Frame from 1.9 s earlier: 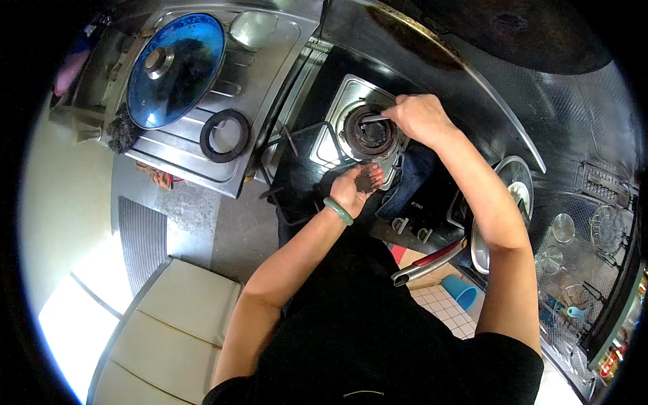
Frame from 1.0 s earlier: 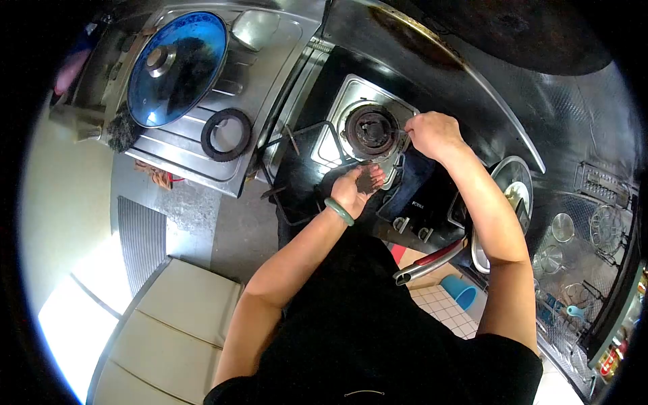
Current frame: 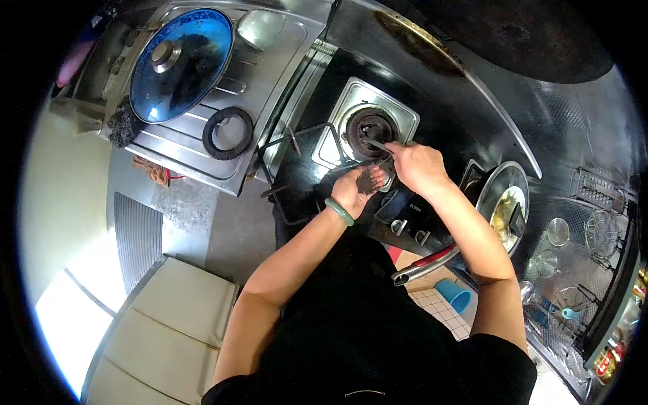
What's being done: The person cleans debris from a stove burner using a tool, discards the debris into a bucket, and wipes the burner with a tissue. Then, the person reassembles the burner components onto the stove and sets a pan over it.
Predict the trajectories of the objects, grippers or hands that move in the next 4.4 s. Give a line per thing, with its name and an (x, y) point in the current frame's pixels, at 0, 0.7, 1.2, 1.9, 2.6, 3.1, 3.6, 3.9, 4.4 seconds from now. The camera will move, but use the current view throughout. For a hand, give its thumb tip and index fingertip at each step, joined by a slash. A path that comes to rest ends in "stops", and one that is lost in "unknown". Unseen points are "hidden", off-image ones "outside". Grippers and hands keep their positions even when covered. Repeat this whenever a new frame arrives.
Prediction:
long metal spoon: (388, 150) (390, 149) (392, 151) (373, 144) (376, 147) (392, 149) (411, 142) (411, 136) (421, 125)
right hand: (399, 158)/(393, 149) (398, 155)/(396, 149) (401, 154)/(398, 150) (392, 164)/(380, 147) (391, 166)/(382, 154) (409, 161)/(399, 152) (416, 147)/(409, 138) (417, 140)/(410, 134) (421, 135)/(422, 136)

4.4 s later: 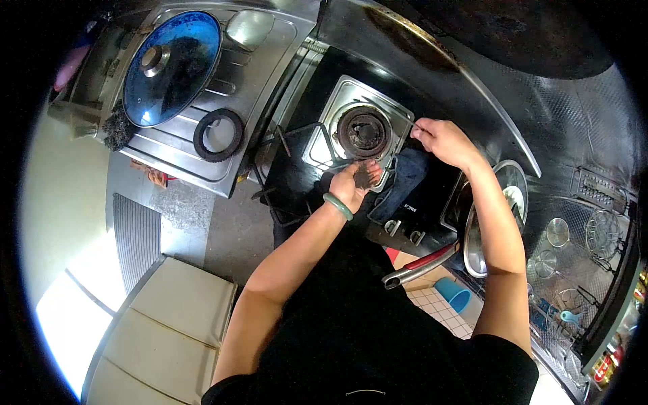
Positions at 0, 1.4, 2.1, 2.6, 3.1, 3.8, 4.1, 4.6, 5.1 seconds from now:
long metal spoon: (413, 124) (396, 140) (407, 146) (406, 109) (396, 122) (383, 129) (388, 129) (407, 129) (436, 156)
clump of dark burnt debris: (362, 176) (376, 172) (376, 172) (374, 174) (372, 176) (367, 177) (367, 175) (367, 177) (369, 191)
left hand: (356, 162)/(372, 162) (369, 157)/(381, 154) (369, 159)/(382, 155) (367, 161)/(381, 159) (365, 163)/(380, 161) (362, 163)/(376, 162) (360, 163)/(375, 160) (359, 164)/(374, 163) (364, 176)/(380, 177)
right hand: (414, 134)/(414, 134) (385, 147)/(379, 140) (391, 151)/(386, 143) (401, 114)/(405, 121) (407, 116)/(410, 116) (389, 126)/(396, 127) (395, 125)/(397, 125) (419, 129)/(422, 131) (387, 157)/(372, 148)

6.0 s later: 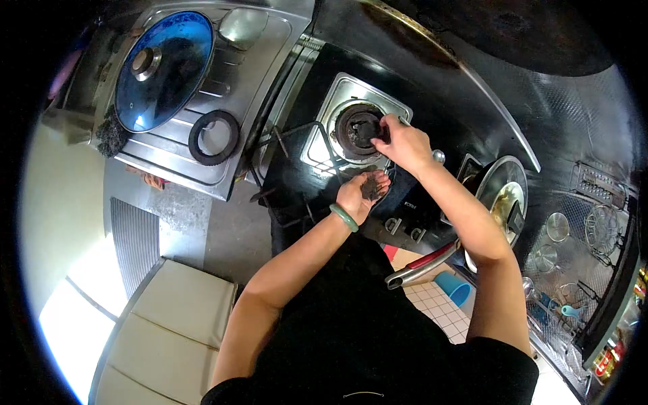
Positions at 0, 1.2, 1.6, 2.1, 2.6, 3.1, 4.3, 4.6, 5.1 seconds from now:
clump of dark burnt debris: (371, 187) (367, 172) stops
left hand: (365, 173)/(380, 173) (362, 159)/(377, 156) (363, 158)/(375, 156) (363, 159)/(372, 150) (361, 159)/(374, 155) stops
right hand: (378, 140)/(387, 124) (372, 141)/(380, 139) (375, 168)/(377, 159) (360, 145)/(379, 137) (366, 146)/(378, 137) (371, 168)/(377, 162) (367, 140)/(380, 138) (371, 152)/(376, 150) (369, 146)/(382, 136)

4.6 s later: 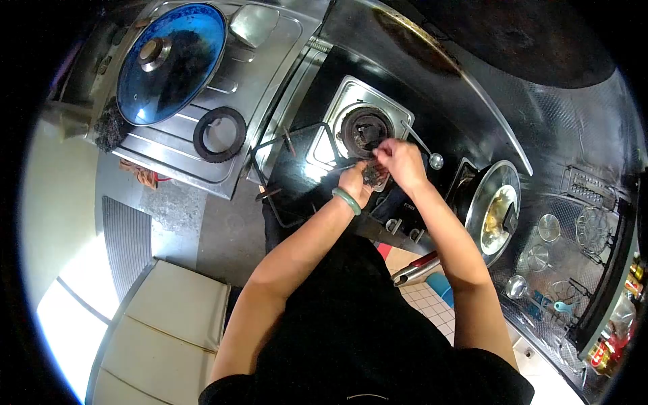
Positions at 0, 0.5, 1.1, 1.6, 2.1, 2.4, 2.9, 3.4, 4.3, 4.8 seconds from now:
right hand: (375, 154)/(379, 153) (373, 149)/(385, 139) (377, 147)/(381, 150) (375, 145)/(382, 139) (369, 145)/(385, 140) (373, 146)/(383, 142) stops

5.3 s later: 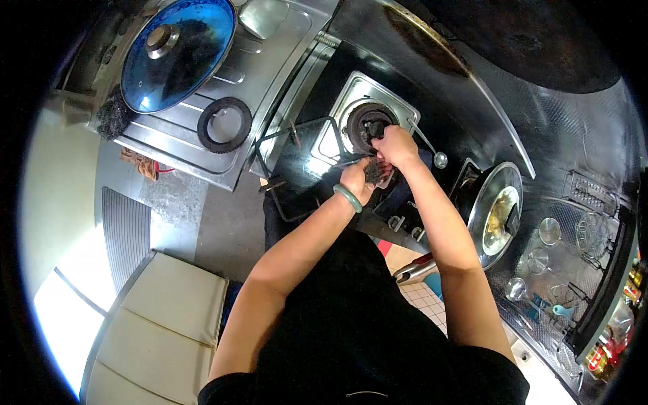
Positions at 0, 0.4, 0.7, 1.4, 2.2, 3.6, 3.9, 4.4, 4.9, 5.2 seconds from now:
right hand: (374, 141)/(384, 146) (377, 165)/(381, 160) (378, 141)/(388, 142) (379, 164)/(381, 166) (376, 140)/(382, 143) (396, 133)/(393, 127) (393, 140)/(393, 135) (397, 136)/(395, 134) (398, 140)/(389, 128) (386, 147)/(382, 136)

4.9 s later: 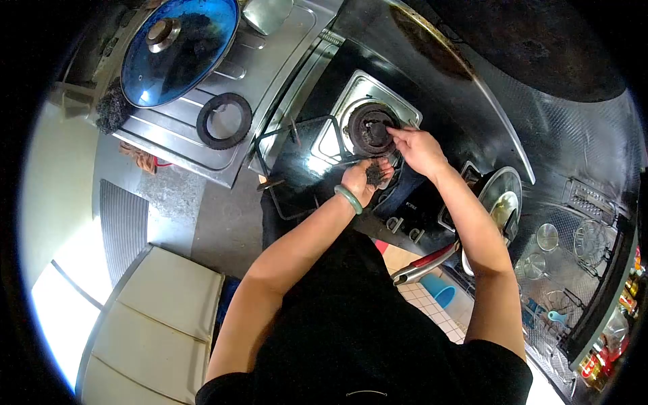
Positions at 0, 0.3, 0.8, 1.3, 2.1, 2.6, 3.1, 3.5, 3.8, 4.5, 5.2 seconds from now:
right hand: (399, 141)/(391, 129) (387, 148)/(383, 136) (394, 145)/(391, 131) (395, 143)/(388, 132) (374, 141)/(391, 140) (379, 143)/(385, 149) (385, 157)/(388, 153) (374, 138)/(392, 133) (379, 139)/(390, 138) (378, 143)/(383, 148) (371, 142)/(382, 149)

